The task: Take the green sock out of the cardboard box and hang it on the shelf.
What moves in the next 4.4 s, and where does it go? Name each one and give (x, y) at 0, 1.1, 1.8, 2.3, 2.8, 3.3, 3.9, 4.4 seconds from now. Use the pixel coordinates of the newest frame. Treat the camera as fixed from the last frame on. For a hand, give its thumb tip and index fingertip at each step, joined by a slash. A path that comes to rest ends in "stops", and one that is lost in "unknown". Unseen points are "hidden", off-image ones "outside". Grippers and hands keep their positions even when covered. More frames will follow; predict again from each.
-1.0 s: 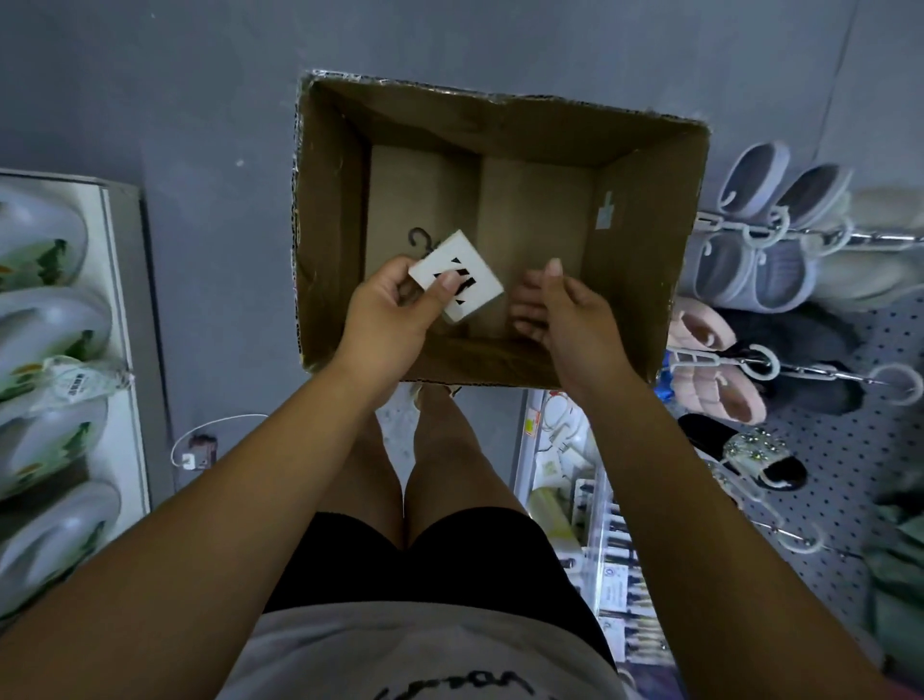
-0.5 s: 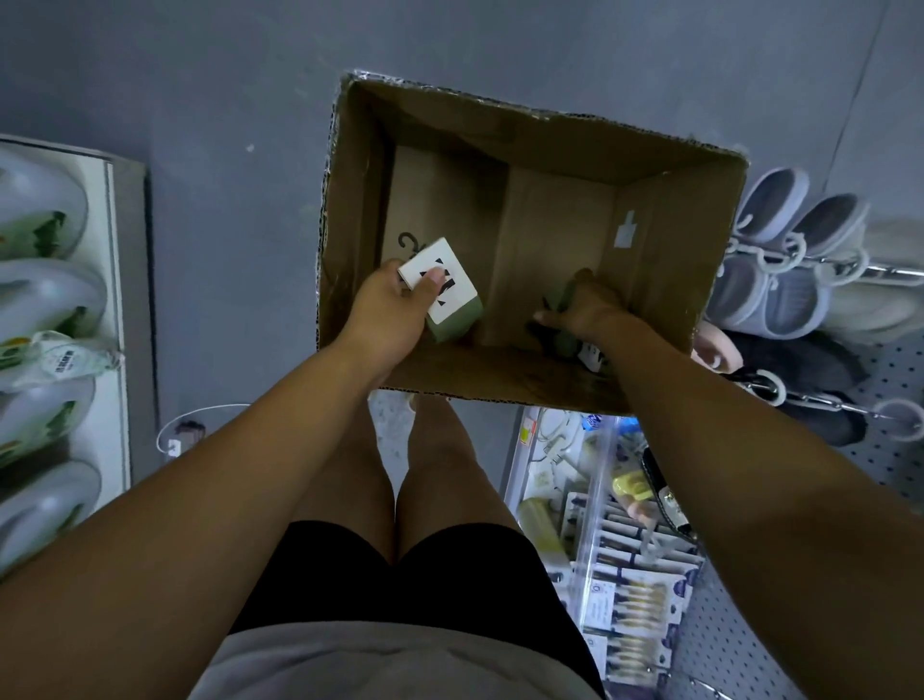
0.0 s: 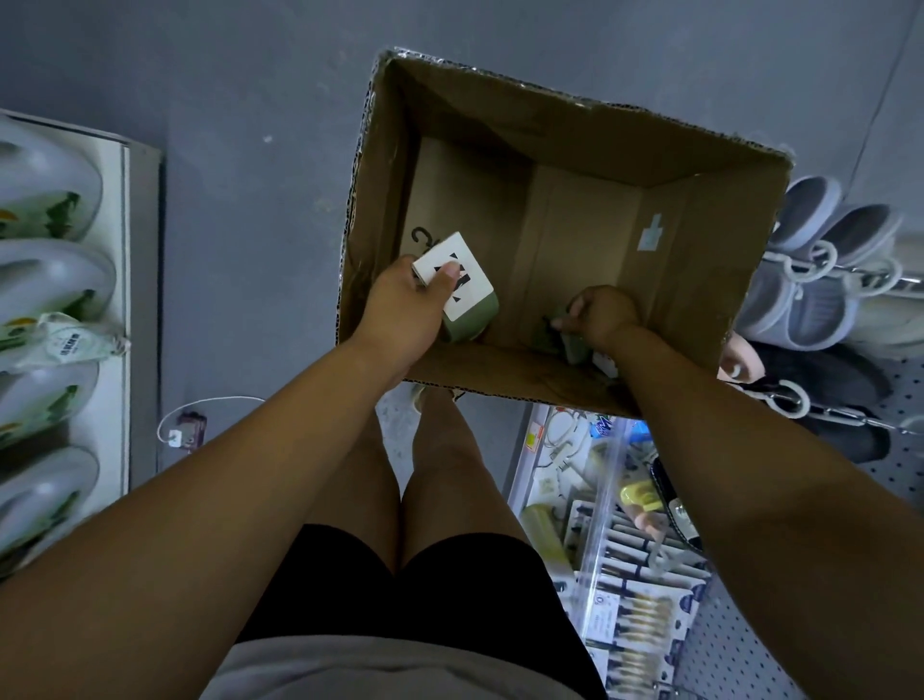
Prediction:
green socks with white label: (463, 296) outside outside outside outside outside outside hidden
green socks with white label: (576, 341) outside outside outside outside outside outside hidden
left hand: (450, 258)/(437, 258) outside outside outside outside outside unknown

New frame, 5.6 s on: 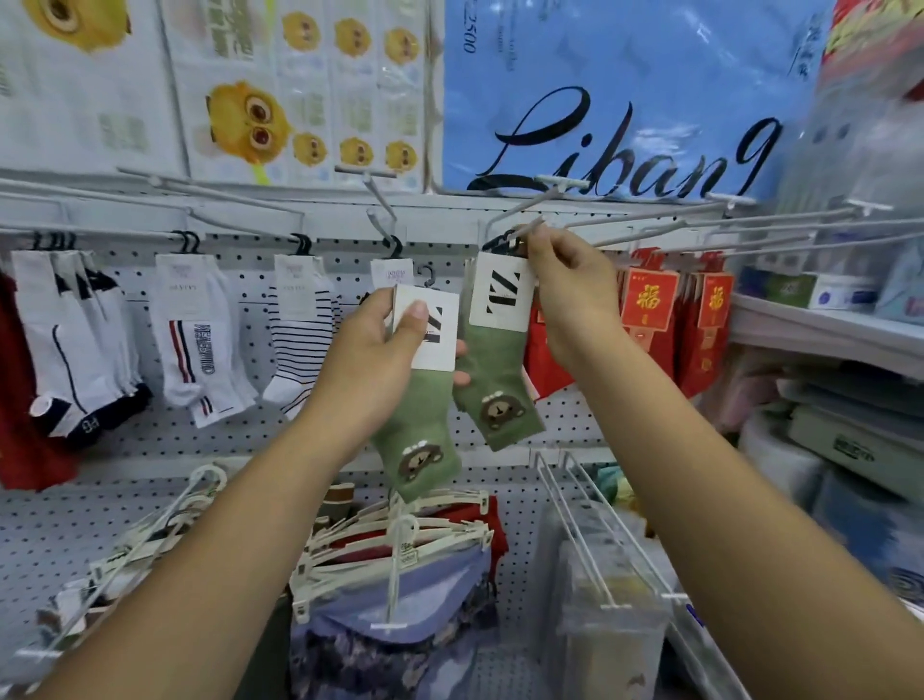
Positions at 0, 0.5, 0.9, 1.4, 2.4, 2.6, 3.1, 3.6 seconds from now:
green socks with white label: (419, 393) (525, 385) (510, 348) (505, 349) (553, 346) (548, 343) (522, 341) (502, 346)
green socks with white label: (495, 351) (481, 349) (466, 348) (466, 348) (466, 348) (466, 348) (466, 348) hidden
left hand: (420, 301)/(436, 304) (519, 282)/(547, 298) (446, 281)/(461, 291) (445, 336)/(455, 340) (464, 370)/(453, 364) (469, 377)/(459, 367) (440, 371)/(444, 357) (486, 315)/(476, 282)
right hand: (535, 228)/(515, 242) (555, 288)/(552, 268) (530, 255)/(526, 235) (495, 361)/(514, 343) (546, 377)/(528, 361) (541, 377)/(525, 367) (505, 363)/(513, 361) (499, 339)/(496, 332)

